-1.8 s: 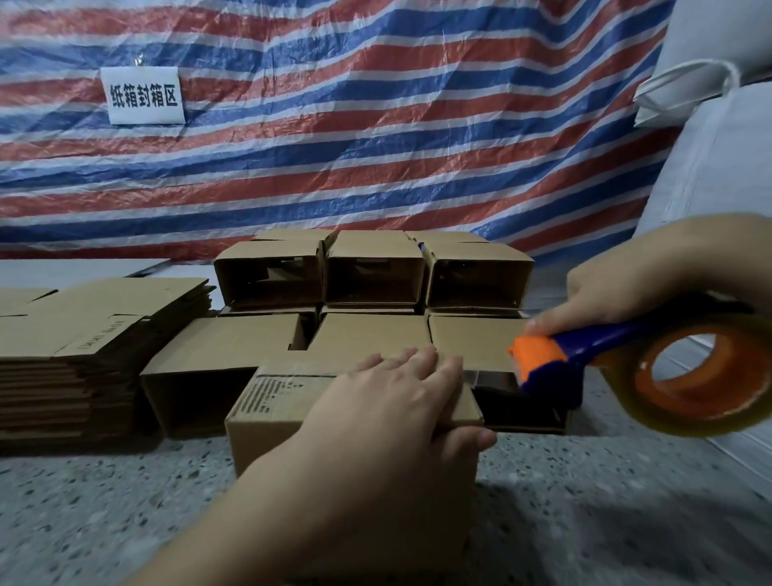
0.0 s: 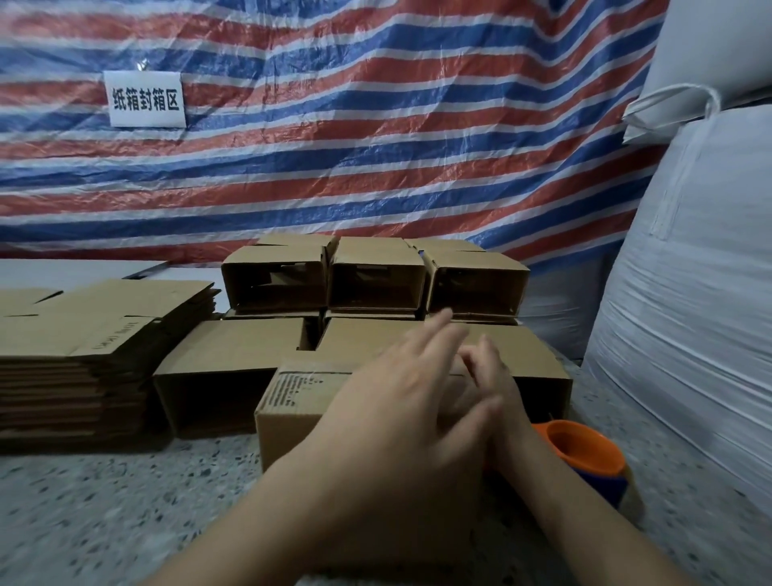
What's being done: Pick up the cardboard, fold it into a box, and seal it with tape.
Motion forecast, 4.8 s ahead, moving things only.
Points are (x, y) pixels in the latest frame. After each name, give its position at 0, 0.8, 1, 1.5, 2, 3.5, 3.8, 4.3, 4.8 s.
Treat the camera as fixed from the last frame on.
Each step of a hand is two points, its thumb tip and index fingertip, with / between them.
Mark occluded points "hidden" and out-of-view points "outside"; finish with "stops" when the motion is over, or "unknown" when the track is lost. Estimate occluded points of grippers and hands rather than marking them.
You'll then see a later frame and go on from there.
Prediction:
brown cardboard box: (368, 459) (331, 495) (330, 507) (273, 459) (201, 286) (190, 304) stops
brown cardboard box: (96, 315) (96, 315) (96, 315) (96, 315) (96, 315) (66, 329) (103, 266) (276, 124) (362, 212)
left hand: (500, 390)/(475, 306) (275, 371)/(273, 412) (268, 393)/(263, 443) (171, 385)/(221, 389) (163, 232)/(181, 261) (139, 369)/(123, 341) (47, 302)/(52, 277) (164, 133)/(201, 111) (232, 60)/(245, 85)
right hand: (487, 339)/(450, 352) (416, 364)/(425, 423) (409, 380)/(420, 426) (415, 365)/(383, 356) (322, 233)/(313, 254) (344, 262)/(330, 290) (351, 259)/(335, 285) (382, 90)/(367, 115) (491, 37)/(484, 92)

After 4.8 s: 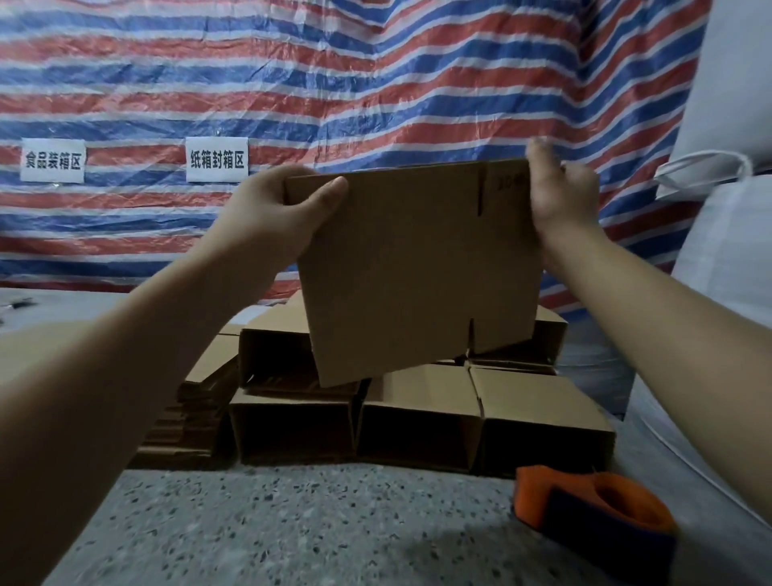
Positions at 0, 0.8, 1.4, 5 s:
brown cardboard box: (416, 268) (420, 467) (416, 465) (436, 497)
left hand: (346, 170)/(348, 183) (347, 354)/(339, 375) (352, 364)/(345, 378) (373, 406)/(384, 412)
right hand: (534, 139)/(528, 181) (519, 359)/(509, 394) (516, 355)/(502, 384) (502, 410)/(477, 433)

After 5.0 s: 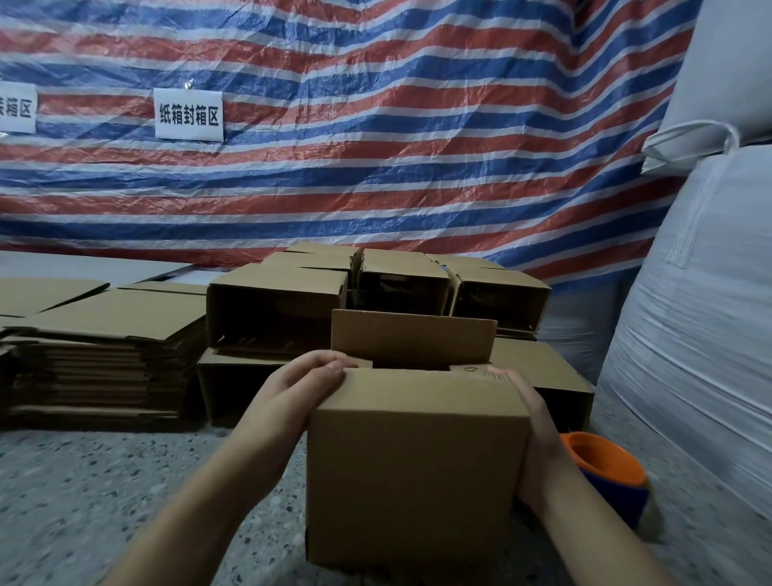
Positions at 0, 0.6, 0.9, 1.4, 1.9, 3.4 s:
orange and blue tape dispenser: (603, 474) (603, 474) (603, 474) (603, 474) (603, 474) (485, 306)
brown cardboard box: (416, 447) (415, 451) (416, 458) (414, 461) (417, 466) (416, 467)
left hand: (352, 360)/(364, 368) (346, 373)/(336, 322) (346, 372)/(348, 325) (362, 360)/(385, 353) (461, 412)/(464, 354) (382, 299)/(423, 355)
right hand: (485, 369)/(460, 390) (478, 376)/(463, 337) (480, 372)/(466, 366) (480, 372)/(470, 385) (529, 356)/(533, 371) (431, 214)/(460, 272)

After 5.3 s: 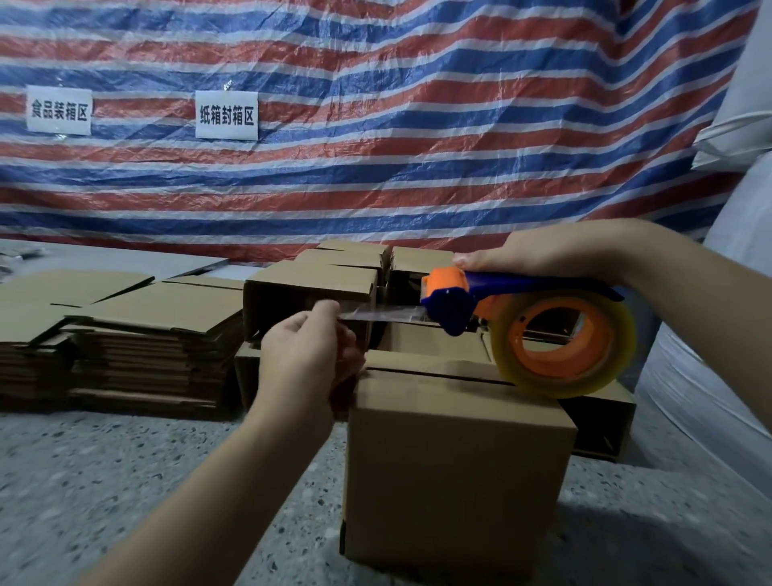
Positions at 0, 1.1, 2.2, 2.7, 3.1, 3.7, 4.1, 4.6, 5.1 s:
orange and blue tape dispenser: (531, 326) (502, 338) (599, 344) (651, 381) (706, 376) (744, 426) (755, 446) (636, 479) (731, 534)
brown cardboard box: (456, 465) (456, 461) (461, 465) (471, 473) (466, 471) (460, 468) stops
left hand: (337, 303)/(349, 325) (351, 413)/(351, 441) (430, 429)/(399, 345) (511, 440)/(446, 328) (529, 440)/(490, 364) (586, 456)/(558, 362) (588, 452)/(572, 370) stops
right hand: (452, 265)/(461, 274) (408, 286)/(463, 307) (494, 306)/(560, 331) (509, 319)/(572, 347) (560, 317)/(616, 350) (573, 343)/(629, 387) (584, 403)/(653, 399) (581, 466)/(602, 461) (631, 319)/(586, 345)

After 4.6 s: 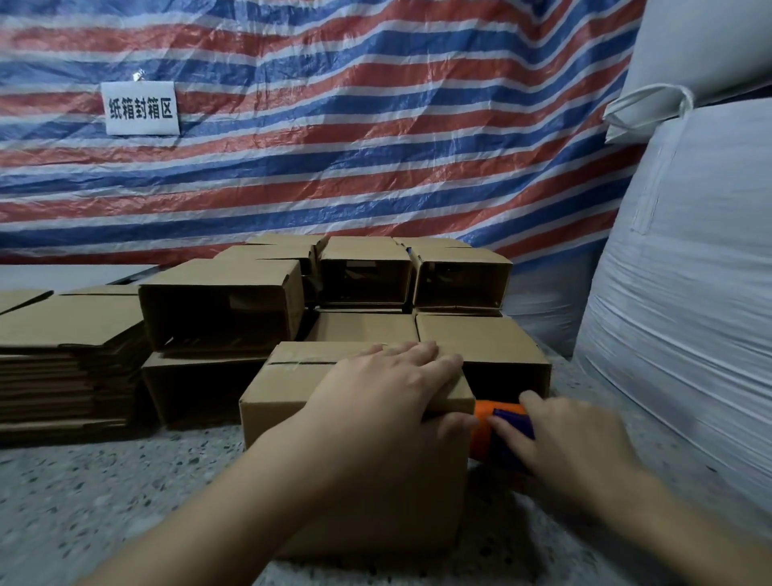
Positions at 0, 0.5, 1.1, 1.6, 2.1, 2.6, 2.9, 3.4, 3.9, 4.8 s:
orange and blue tape dispenser: (507, 433) (518, 454) stops
brown cardboard box: (356, 451) (357, 450) (349, 451) (327, 466) (326, 491) (315, 501) (337, 236) (349, 280) (324, 272) (324, 272)
brown cardboard box: (70, 318) (70, 318) (70, 318) (70, 318) (70, 318) (70, 318) (70, 318) (70, 318) (70, 318) (39, 321)
left hand: (478, 410)/(473, 336) (477, 412)/(473, 335) (479, 415)/(458, 320) (276, 414)/(261, 347) (288, 371)/(272, 421) (255, 427)/(252, 406) (333, 248)/(308, 202) (326, 278)/(323, 269) (156, 226)/(147, 222) (101, 338)/(93, 336)
right hand: (491, 428)/(518, 421) (526, 282)/(491, 312) (449, 347)/(420, 361) (457, 403)/(451, 353) (409, 366)/(417, 395) (425, 406)/(419, 385) (445, 229)/(427, 241) (414, 274)/(400, 278) (447, 248)/(433, 263) (417, 249)/(410, 279)

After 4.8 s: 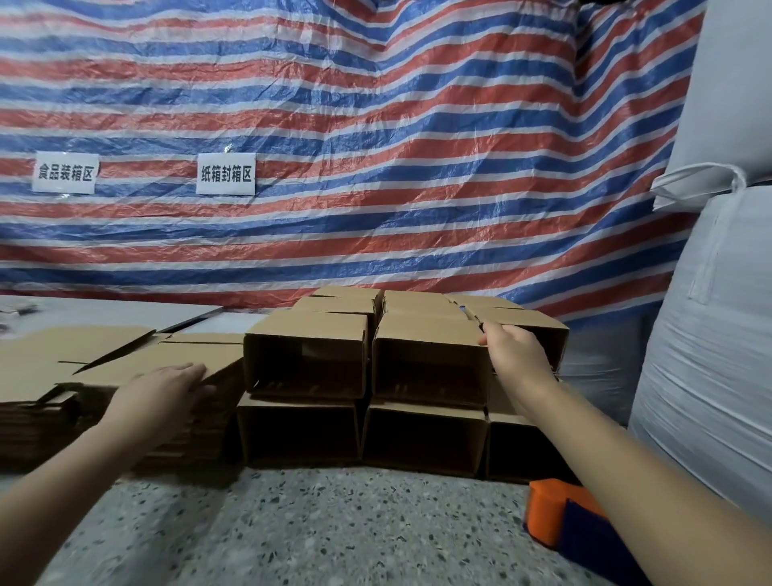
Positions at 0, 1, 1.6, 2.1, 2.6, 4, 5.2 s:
brown cardboard box: (163, 360) (419, 336) (434, 425) (432, 482) (450, 477) (441, 495) (443, 498)
left hand: (212, 379)/(204, 376) (336, 245)/(351, 255) (336, 302)/(338, 327) (330, 358)/(329, 370) (353, 350)/(375, 366) (375, 411)/(359, 375) (332, 384)/(383, 405)
right hand: (488, 318)/(479, 344) (549, 193)/(515, 239) (527, 304)/(496, 328) (530, 356)/(489, 383) (541, 357)/(495, 386) (535, 393)/(486, 411) (508, 408)/(496, 442)

